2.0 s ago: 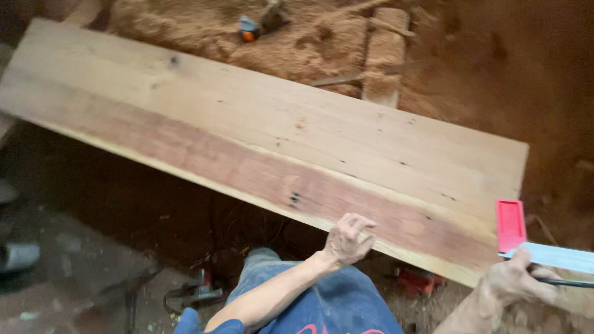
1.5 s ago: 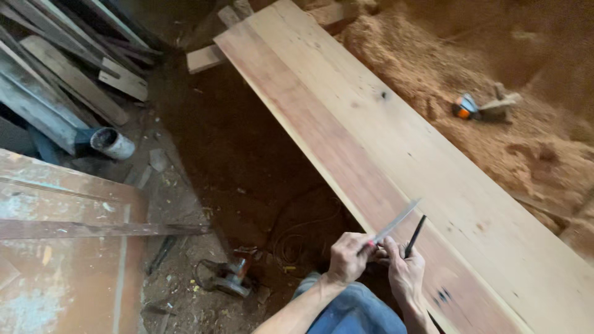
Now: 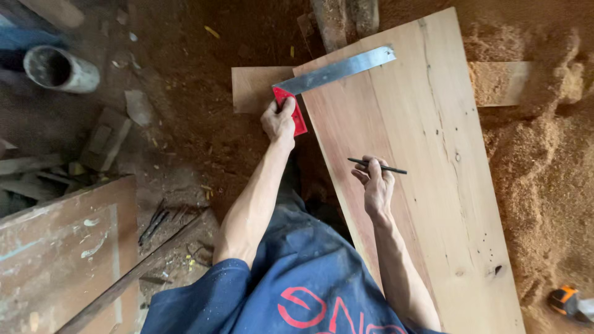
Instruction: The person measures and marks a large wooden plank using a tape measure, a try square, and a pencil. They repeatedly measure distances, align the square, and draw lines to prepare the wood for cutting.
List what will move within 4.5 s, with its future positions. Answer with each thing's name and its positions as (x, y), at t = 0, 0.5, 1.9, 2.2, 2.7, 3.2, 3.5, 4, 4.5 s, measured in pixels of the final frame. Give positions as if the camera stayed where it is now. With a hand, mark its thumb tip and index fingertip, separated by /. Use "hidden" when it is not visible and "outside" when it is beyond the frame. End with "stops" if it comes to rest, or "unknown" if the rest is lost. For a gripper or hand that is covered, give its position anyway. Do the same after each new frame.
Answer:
black pencil: (378, 166) (362, 103) (342, 80) (329, 67) (361, 45) (416, 27) (415, 27) (382, 45) (411, 25)
right hand: (376, 160)/(365, 158) (359, 98)/(352, 97) (338, 77)/(336, 77) (324, 62)/(322, 65) (351, 41)/(352, 48) (409, 23)/(409, 33) (406, 22)/(408, 30) (371, 45)/(370, 50) (400, 23)/(404, 28)

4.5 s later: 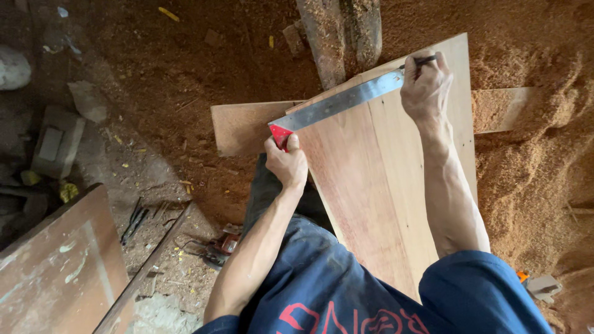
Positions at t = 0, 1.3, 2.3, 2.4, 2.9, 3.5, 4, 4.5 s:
try square with red handle: (325, 109) (462, 72) (458, 58) (457, 58) (448, 59) stops
black pencil: (420, 61) (521, 61) (511, 47) stops
left hand: (293, 134)/(281, 137) (424, 114)/(433, 90) (423, 114)/(421, 84) stops
right hand: (408, 58)/(411, 62) (482, 74)/(497, 79) (473, 67)/(496, 68) stops

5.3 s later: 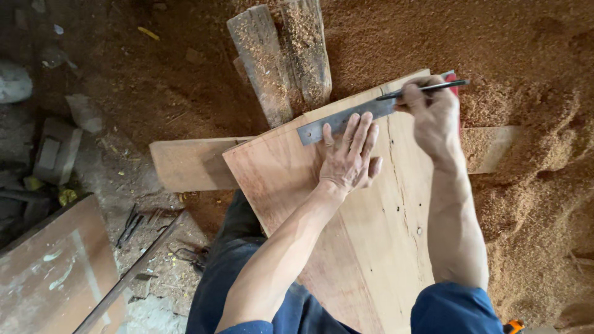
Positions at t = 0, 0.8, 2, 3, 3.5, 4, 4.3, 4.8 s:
try square with red handle: (388, 105) (394, 101) (466, 107) (556, 282) hidden hidden hidden hidden
black pencil: (423, 89) (459, 72) (505, 160) (533, 309) hidden hidden hidden hidden
left hand: (378, 159)/(374, 124) (378, 157)/(373, 124) (373, 164)/(382, 147) (356, 285)/(374, 279) outside outside (275, 299)/(279, 292) unknown
right hand: (413, 89)/(407, 91) (452, 67)/(454, 73) (482, 144)/(483, 151) (478, 308)/(473, 300) outside outside (221, 286)/(220, 281) (215, 257)/(216, 259)

